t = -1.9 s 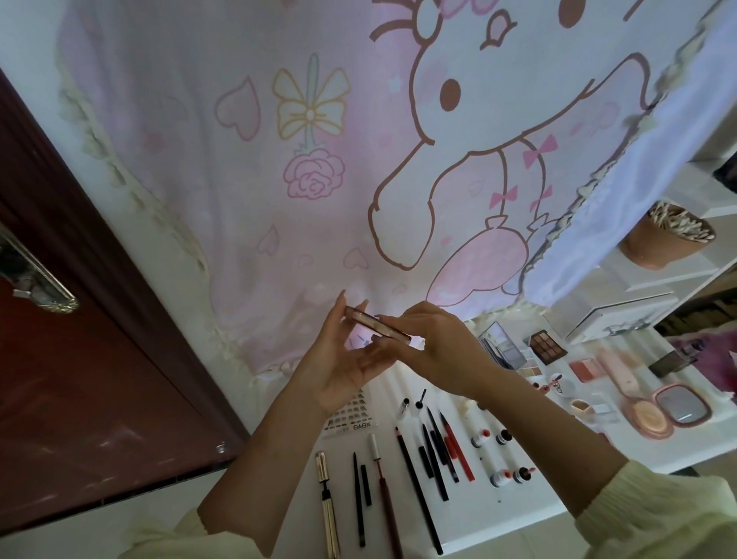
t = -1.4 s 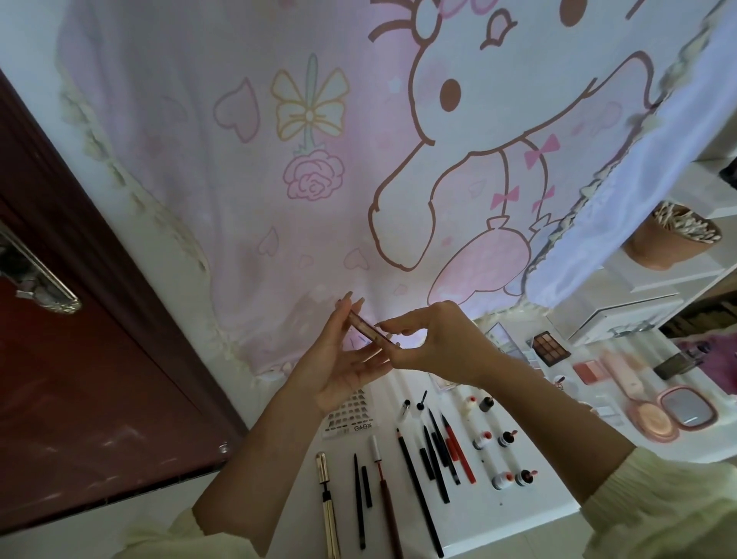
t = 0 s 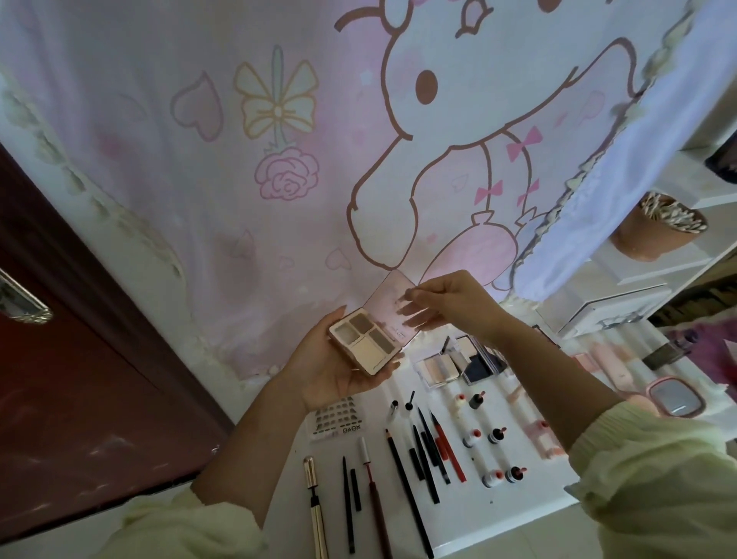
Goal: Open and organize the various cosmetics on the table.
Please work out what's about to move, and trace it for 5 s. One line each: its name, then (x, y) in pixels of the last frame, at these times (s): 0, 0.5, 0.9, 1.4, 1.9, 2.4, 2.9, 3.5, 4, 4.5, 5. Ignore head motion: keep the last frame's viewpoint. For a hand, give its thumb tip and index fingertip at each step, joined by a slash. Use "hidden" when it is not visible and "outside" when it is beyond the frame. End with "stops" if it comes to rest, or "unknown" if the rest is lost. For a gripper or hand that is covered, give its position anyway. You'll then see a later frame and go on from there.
pink four-pan eyeshadow palette: (371, 337) (389, 350) (399, 369) stops
clear false eyelash case: (335, 415) (335, 415) (335, 415) (335, 415) (335, 415) (338, 398) (339, 401) (343, 399) (349, 377) (345, 379) (341, 376)
left hand: (350, 308)/(387, 333) (365, 333)/(372, 347) (389, 351)/(391, 358) (385, 348)/(393, 359) (370, 348)/(374, 356) (319, 405)/(312, 393) (337, 432)/(304, 382) (342, 419)/(311, 406) (322, 374)/(312, 355) (316, 367)/(334, 377) (326, 376)/(340, 380)
right hand: (409, 292)/(401, 300) (424, 325)/(423, 332) (423, 349)/(424, 357) (433, 356)/(431, 362) (430, 340)/(432, 330) (353, 371)/(353, 369) (349, 388)/(353, 389) (338, 368)/(361, 373) (345, 353)/(359, 358) (357, 334)/(359, 360) (354, 349)/(370, 330)

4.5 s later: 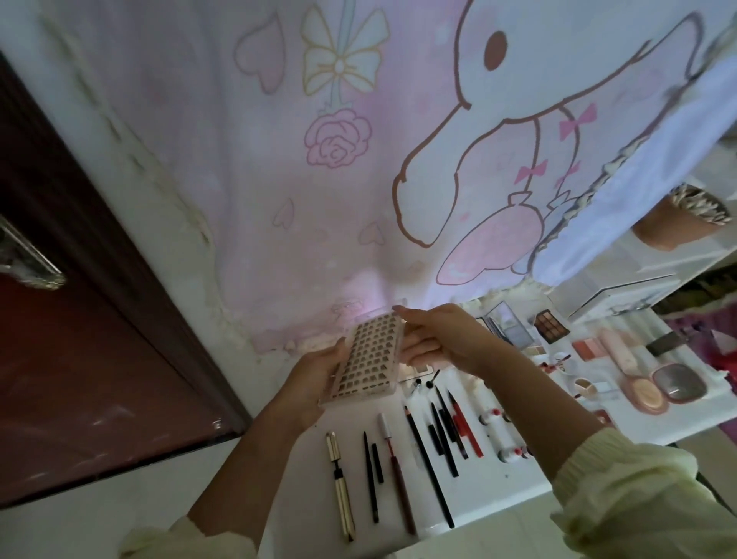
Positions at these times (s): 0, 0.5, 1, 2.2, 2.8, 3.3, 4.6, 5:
clear false eyelash case: (367, 356) (376, 364) (380, 367) (432, 371) (410, 353) (396, 329) (369, 328) (366, 335)
left hand: (344, 344)/(361, 354) (362, 354)/(376, 358) (350, 357)/(392, 363) (373, 291)/(403, 338) (368, 324)/(382, 336) (354, 286)/(405, 338) (344, 281)/(373, 297) (342, 286)/(371, 299)
right hand: (394, 312)/(394, 338) (402, 327)/(409, 309) (416, 320)/(410, 310) (426, 314)/(412, 332) (397, 346)/(396, 305) (397, 368)/(392, 285) (365, 359)/(367, 330) (361, 363)/(360, 335)

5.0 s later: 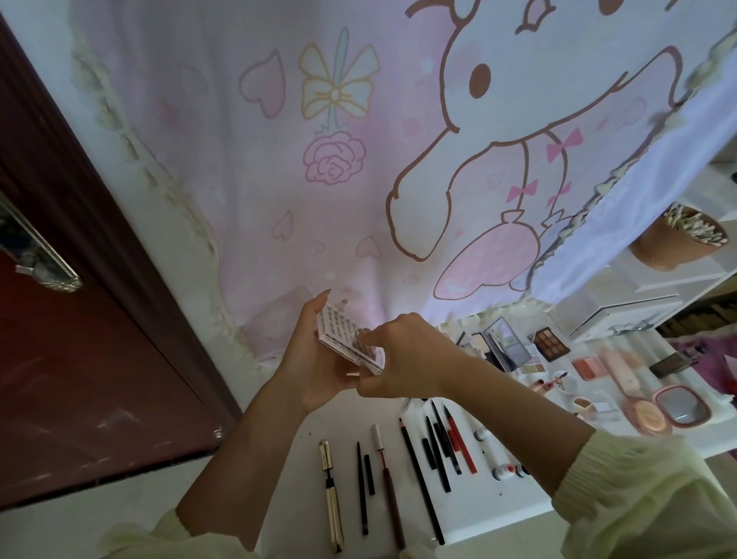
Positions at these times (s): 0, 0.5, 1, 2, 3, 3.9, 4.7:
clear false eyelash case: (349, 339) (350, 345) (350, 341) (357, 354) (354, 382) (353, 375) (354, 376)
left hand: (334, 295)/(363, 309) (332, 300)/(362, 315) (336, 289)/(374, 318) (342, 321)/(367, 322) (334, 357)/(345, 367) (339, 373)/(327, 380) (272, 383)/(279, 380)
right hand: (348, 368)/(351, 342) (356, 377)/(357, 347) (350, 370)/(347, 344) (352, 348)/(347, 341) (410, 339)/(405, 351) (397, 342)/(394, 346) (299, 405)/(308, 363)

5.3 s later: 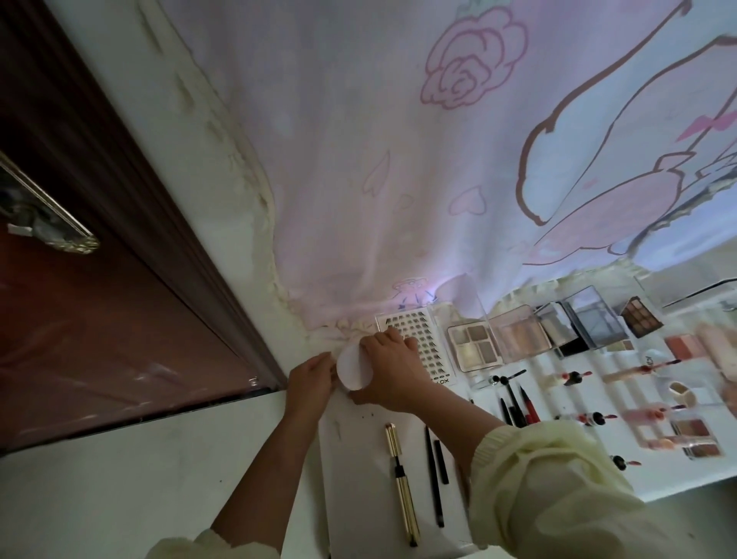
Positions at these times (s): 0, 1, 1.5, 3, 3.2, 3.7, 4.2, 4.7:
round loose powder jar: (355, 368) (394, 358) (398, 362) (396, 371) (393, 372) (393, 373) (394, 373) (384, 368)
clear round powder jar lid: (355, 365) (407, 354) (411, 358) (415, 372) (412, 372) (415, 374) (414, 376) (418, 367)
left hand: (334, 359)/(346, 367) (393, 330)/(428, 346) (389, 323)/(426, 343) (389, 333)/(418, 356) (387, 332)/(417, 359) (391, 334)/(417, 363) (395, 332)/(418, 359) (384, 335)/(415, 359)
right hand: (349, 393)/(362, 341) (402, 392)/(406, 342) (410, 395)/(410, 349) (405, 410)/(407, 340) (393, 397)/(409, 315) (406, 413)/(405, 342) (401, 399)/(415, 346) (408, 406)/(409, 323)

